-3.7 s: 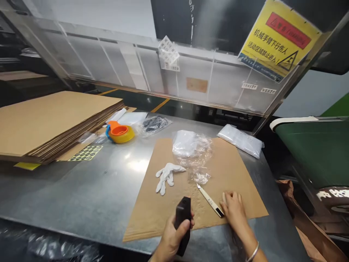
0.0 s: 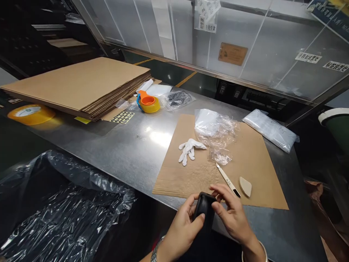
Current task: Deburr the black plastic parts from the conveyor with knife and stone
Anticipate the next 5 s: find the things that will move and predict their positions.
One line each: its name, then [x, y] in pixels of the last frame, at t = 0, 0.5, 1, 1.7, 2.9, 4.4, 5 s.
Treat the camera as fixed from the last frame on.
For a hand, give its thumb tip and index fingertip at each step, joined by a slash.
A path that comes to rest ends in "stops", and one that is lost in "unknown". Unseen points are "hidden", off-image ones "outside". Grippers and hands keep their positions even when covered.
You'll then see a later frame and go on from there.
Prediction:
black plastic housing: [203, 213] [202, 220] [188, 207] [180, 198] [179, 198] [170, 198] [164, 201]
cream utility knife: [228, 180] [228, 180] [224, 175] [196, 245] [194, 245] [203, 227] [186, 236]
left hand: [209, 213]/[209, 196] [209, 221]/[211, 205] [185, 184]/[197, 191] [167, 179]/[177, 170] [166, 181]/[175, 172] [153, 189]/[161, 173] [144, 195]/[152, 179]
right hand: [215, 203]/[211, 189] [210, 211]/[209, 208] [225, 178]/[225, 179] [194, 248]/[193, 260] [190, 241]/outside [202, 236]/[196, 238] [198, 240]/[188, 228]

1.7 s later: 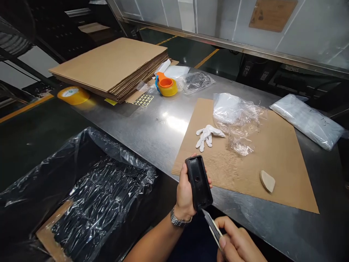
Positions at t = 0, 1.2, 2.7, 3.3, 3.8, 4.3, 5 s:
black plastic housing: [198, 183] [197, 182] [189, 181] [184, 184] [182, 185] [184, 185] [193, 186]
cream utility knife: [214, 229] [211, 228] [221, 214] [204, 218] [203, 217] [203, 217] [214, 213]
left hand: [187, 163]/[196, 155] [186, 165]/[193, 157] [173, 170]/[180, 157] [166, 175]/[172, 161] [162, 178]/[170, 162] [166, 179]/[173, 164] [184, 167]/[197, 164]
right hand: [214, 234]/[211, 242] [210, 226]/[209, 245] [222, 224]/[215, 224] [217, 226]/[206, 212] [217, 227]/[205, 211] [217, 227]/[206, 212] [227, 227]/[216, 207]

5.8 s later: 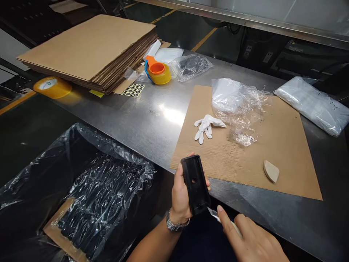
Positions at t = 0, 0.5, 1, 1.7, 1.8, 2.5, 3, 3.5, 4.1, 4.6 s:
black plastic housing: [196, 184] [198, 185] [199, 184] [202, 186] [202, 186] [204, 186] [202, 180] [207, 186] [209, 194] [212, 221]
cream utility knife: [216, 215] [218, 216] [222, 214] [221, 215] [221, 215] [221, 214] [244, 179] [249, 170] stops
left hand: [183, 164]/[193, 154] [186, 165]/[194, 155] [191, 162]/[199, 156] [196, 163]/[206, 159] [196, 163]/[206, 160] [197, 163]/[206, 159] [194, 159]/[208, 165] [201, 160]/[210, 158] [208, 167]/[220, 177] [222, 183]/[225, 185]
right hand: [234, 234]/[219, 208] [235, 231]/[220, 209] [244, 225]/[225, 207] [245, 229]/[225, 212] [246, 229]/[225, 211] [239, 226]/[223, 214] [240, 182]/[235, 182] [213, 209]/[219, 208] [217, 206]/[214, 184] [202, 236]/[204, 201]

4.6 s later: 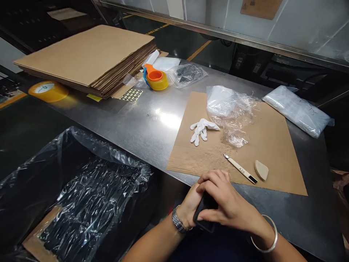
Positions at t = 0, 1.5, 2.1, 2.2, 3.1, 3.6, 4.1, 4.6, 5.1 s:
black plastic housing: [206, 212] [212, 202] [212, 200] [211, 200] [216, 159] [220, 162] stops
small clear plastic bag: hidden hidden hidden hidden [239, 112] [238, 130] [218, 154] [215, 165] [211, 161]
left hand: [215, 179]/[218, 181] [207, 178]/[213, 178] unknown
right hand: [196, 224]/[198, 196] [221, 181]/[215, 172] [220, 184]/[217, 170] [222, 175]/[216, 172] [233, 103]/[235, 100] [240, 124]/[235, 127] [230, 170]/[224, 157] [233, 168]/[226, 172] [232, 164]/[230, 174]

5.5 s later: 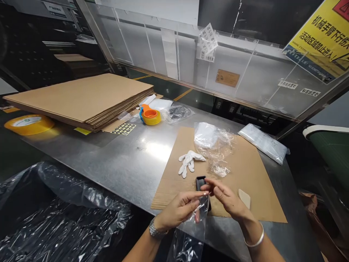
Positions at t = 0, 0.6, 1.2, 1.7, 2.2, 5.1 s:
black plastic housing: [203, 193] [203, 193] [202, 196] [203, 216] [202, 207] hidden
small clear plastic bag: [192, 226] [199, 209] [194, 183] [194, 182] [195, 181] hidden
left hand: [202, 201]/[208, 195] [199, 194]/[197, 200] [185, 185]/[189, 182] [187, 187]/[190, 186] [192, 198]/[197, 194] [229, 194]/[224, 178]
right hand: [213, 191]/[205, 185] [199, 203]/[206, 205] [203, 190]/[202, 188] [210, 215]/[208, 226] [209, 212]/[206, 216] [249, 210]/[248, 195]

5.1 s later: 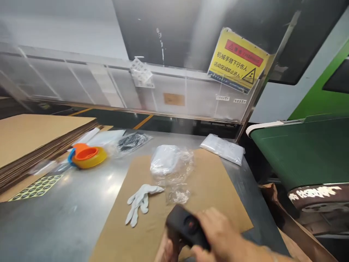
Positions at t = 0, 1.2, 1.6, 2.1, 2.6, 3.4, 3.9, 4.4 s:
black plastic housing: [188, 228] outside outside outside outside outside outside outside
left hand: [165, 237]/[173, 210] outside [128, 249]/[148, 235] [125, 260]/[143, 235] outside/[154, 243] outside/[138, 249] outside/[131, 252] outside/[131, 251]
right hand: [190, 246]/[193, 223] outside/[144, 257] outside outside outside/[145, 253] outside outside outside

